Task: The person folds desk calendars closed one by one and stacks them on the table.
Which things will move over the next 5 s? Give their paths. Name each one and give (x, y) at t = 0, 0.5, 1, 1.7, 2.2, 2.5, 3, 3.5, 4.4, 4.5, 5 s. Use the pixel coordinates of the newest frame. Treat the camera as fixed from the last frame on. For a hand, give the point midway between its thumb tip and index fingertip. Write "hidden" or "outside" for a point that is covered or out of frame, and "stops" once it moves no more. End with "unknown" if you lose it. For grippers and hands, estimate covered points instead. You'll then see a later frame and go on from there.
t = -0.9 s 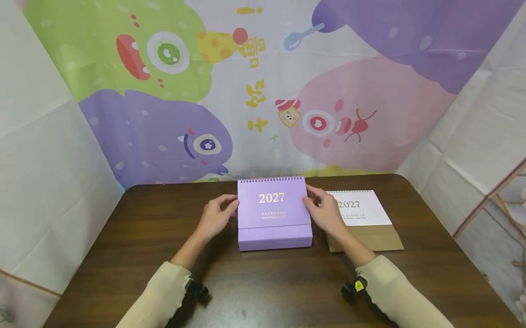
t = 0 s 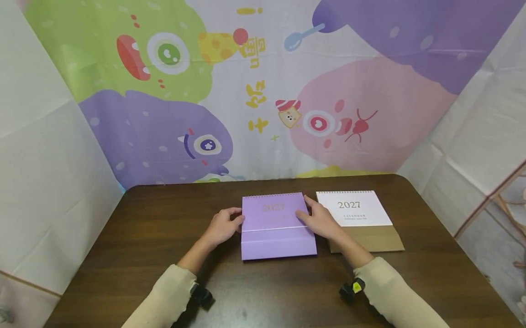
left hand: (242, 210) (243, 212) (241, 207) (257, 218) (262, 223) (262, 225) unknown
right hand: (296, 200) (295, 202) (290, 204) (278, 214) (274, 221) (273, 223) (273, 225) (273, 225) (273, 225) (273, 224) (279, 214)

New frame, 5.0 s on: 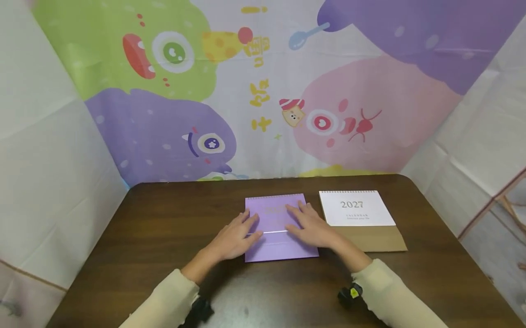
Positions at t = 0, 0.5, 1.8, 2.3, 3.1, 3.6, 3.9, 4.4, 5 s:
purple 2027 desk calendar: (279, 226) (279, 226) (279, 221) (278, 221) (278, 221) (281, 218) (287, 215) (301, 215) (318, 216)
left hand: (258, 220) (249, 209) (251, 212) (249, 213) (245, 213) (249, 212) (256, 210) (268, 210) (284, 210)
right hand: (282, 213) (293, 205) (291, 208) (293, 211) (293, 209) (295, 206) (302, 203) (313, 204) (328, 204)

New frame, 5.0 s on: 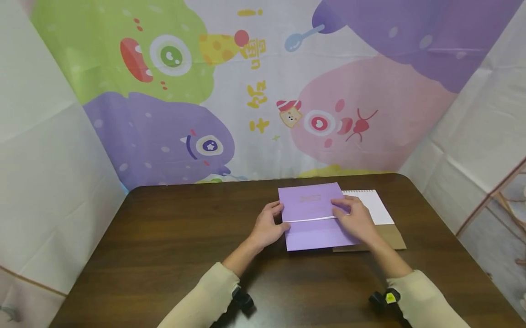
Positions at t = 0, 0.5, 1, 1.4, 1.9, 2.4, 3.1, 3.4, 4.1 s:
purple 2027 desk calendar: (317, 216) (328, 214) (341, 213) (350, 212) (358, 213) (360, 215) stops
left hand: (283, 211) (291, 208) (302, 207) (312, 204) (320, 205) (324, 206) stops
right hand: (327, 203) (338, 202) (349, 201) (359, 199) (366, 199) (368, 202) (368, 204) (365, 205) (363, 204)

